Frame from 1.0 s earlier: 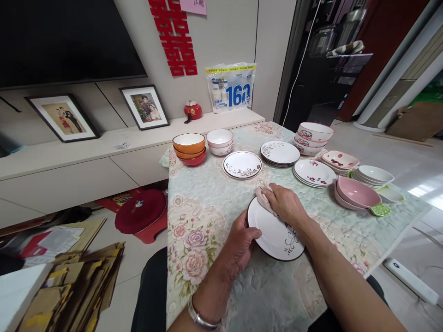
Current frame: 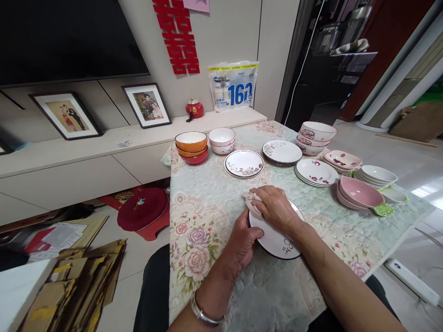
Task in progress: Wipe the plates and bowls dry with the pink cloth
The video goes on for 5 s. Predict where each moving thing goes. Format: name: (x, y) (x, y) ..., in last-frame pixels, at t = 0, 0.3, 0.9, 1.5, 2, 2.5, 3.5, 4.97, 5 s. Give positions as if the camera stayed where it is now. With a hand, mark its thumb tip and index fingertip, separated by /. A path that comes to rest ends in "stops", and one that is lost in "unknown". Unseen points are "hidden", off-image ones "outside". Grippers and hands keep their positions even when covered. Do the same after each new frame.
pink cloth: (252, 203) (264, 198) (260, 202) (260, 199) (259, 202) (259, 203) (265, 198) (254, 202) (257, 200)
right hand: (255, 200)/(251, 194) (263, 192)/(264, 196) (260, 193)/(263, 198) (262, 191)/(266, 198) (260, 194)/(264, 201) (260, 194)/(264, 201) (266, 194)/(265, 194) (254, 202)/(249, 190) (257, 199)/(253, 189)

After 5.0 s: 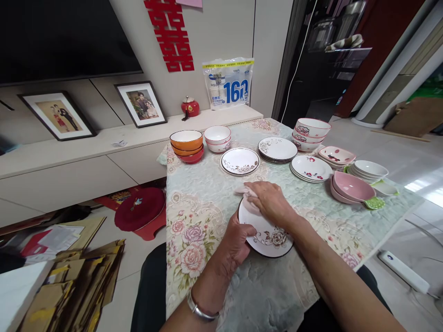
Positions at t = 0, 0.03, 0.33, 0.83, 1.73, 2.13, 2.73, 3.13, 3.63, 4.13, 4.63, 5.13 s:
white floral plate with dark rim: (266, 226) (266, 225) (264, 218) (266, 226) (268, 231) (263, 220) (260, 221) (259, 219) (257, 216) (256, 215) (250, 212) (247, 209)
pink cloth: (249, 199) (252, 197) (262, 191) (244, 204) (246, 204) (261, 194) (250, 197) (250, 192) (255, 193) (257, 205) (241, 208) (232, 208)
left hand: (258, 234)/(257, 209) (258, 234)/(258, 208) (260, 227)/(257, 208) (259, 236)/(257, 213) (259, 235)/(258, 215) (261, 224)/(257, 208) (241, 200)/(252, 198) (234, 197)/(250, 194) (232, 196)/(250, 194) (233, 196)/(251, 194) (228, 196)/(243, 194) (223, 195)/(237, 194)
right hand: (249, 199)/(244, 188) (252, 196)/(248, 186) (264, 187)/(264, 185) (246, 201)/(240, 190) (246, 202)/(240, 191) (261, 189)/(261, 185) (249, 198)/(248, 186) (249, 199)/(246, 194) (255, 201)/(250, 198) (258, 207)/(253, 205) (244, 214)/(237, 209) (244, 227)/(232, 218)

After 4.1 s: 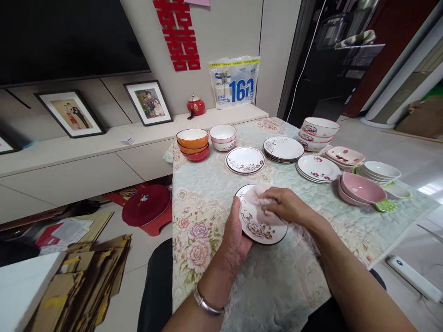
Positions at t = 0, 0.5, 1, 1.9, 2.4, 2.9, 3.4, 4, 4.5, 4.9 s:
white floral plate with dark rim: (261, 214) (256, 211) (253, 207) (269, 201) (261, 208) (258, 210) (264, 214) stops
pink cloth: (262, 204) (246, 206) (237, 206) (298, 187) (285, 176) (250, 202) (246, 192) (238, 201) (253, 191) (253, 191)
left hand: (239, 195)/(256, 193) (234, 195)/(248, 193) (229, 193)/(242, 192) (245, 197)/(246, 192) (252, 203)/(249, 196) (256, 215)/(249, 194) (260, 220)/(254, 203) (261, 220)/(256, 204) (259, 220)/(256, 196) (258, 220)/(256, 198)
right hand: (264, 206)/(258, 203) (249, 213)/(242, 207) (249, 225)/(237, 216) (284, 187)/(280, 173) (283, 179)/(285, 175) (255, 207)/(246, 203) (251, 203)/(243, 200) (247, 212)/(237, 208) (257, 195)/(252, 189) (256, 197)/(251, 189)

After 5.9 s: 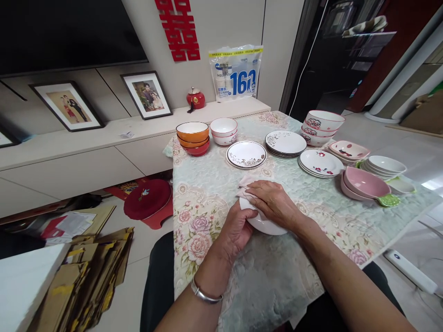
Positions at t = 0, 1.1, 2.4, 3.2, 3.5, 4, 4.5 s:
pink cloth: (245, 189) (245, 190) (245, 190) (258, 187) (263, 187) (262, 187) (239, 192)
right hand: (251, 199)/(244, 192) (251, 199)/(245, 192) (251, 200)/(244, 194) (260, 191)/(253, 183) (262, 189)/(259, 183) (264, 187)/(258, 182) (249, 202)/(240, 198)

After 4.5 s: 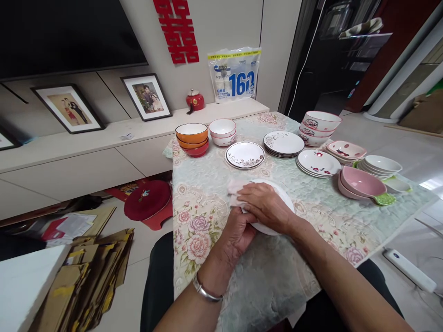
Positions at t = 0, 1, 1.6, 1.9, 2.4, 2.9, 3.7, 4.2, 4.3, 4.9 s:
pink cloth: (237, 192) (238, 190) (260, 187) (256, 181) (244, 188) (247, 202) (248, 191) (241, 202) (239, 199) (255, 222)
left hand: (261, 221)/(255, 202) (260, 218)/(253, 193) (257, 211)/(249, 187) (254, 203)/(246, 186) (234, 189)/(251, 185) (231, 191)/(254, 187) (238, 191)/(254, 187) (236, 192)/(252, 191) (237, 193)/(252, 190) (235, 193)/(253, 193)
right hand: (246, 202)/(238, 198) (248, 203)/(238, 196) (263, 187)/(259, 184) (257, 189)/(252, 182) (250, 196)/(242, 187) (252, 210)/(249, 210) (252, 199)/(250, 197) (245, 212)/(241, 213) (241, 208)/(236, 204) (262, 229)/(261, 234)

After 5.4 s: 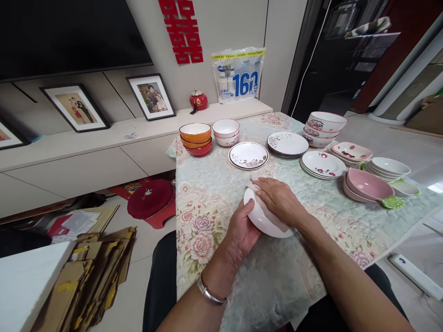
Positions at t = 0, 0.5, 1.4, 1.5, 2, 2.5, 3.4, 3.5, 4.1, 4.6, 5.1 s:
white floral plate with dark rim: (269, 211) (267, 208) (265, 207) (265, 207) (261, 204) (253, 200) (249, 196) (250, 196) (252, 193) (256, 191) (295, 136)
pink cloth: (260, 197) (259, 199) (261, 205) (267, 205) (277, 207) (273, 210) (281, 211) (281, 212) (286, 216) (283, 210) (283, 210)
left hand: (253, 197)/(257, 188) (254, 199)/(254, 189) (253, 198)/(253, 188) (253, 199)/(253, 188) (248, 198)/(248, 188) (240, 195)/(240, 186) (235, 193)/(234, 185) (235, 193)/(233, 185) (233, 192)/(235, 183) (234, 190)/(239, 181) (242, 190)/(250, 186)
right hand: (259, 192)/(252, 184) (260, 198)/(255, 193) (261, 194)/(257, 185) (265, 192)/(263, 183) (276, 188)/(272, 184) (270, 188)/(267, 184) (278, 187)/(274, 186) (279, 188)/(275, 187) (280, 186)/(272, 186) (280, 185)/(279, 186) (312, 145)/(313, 143)

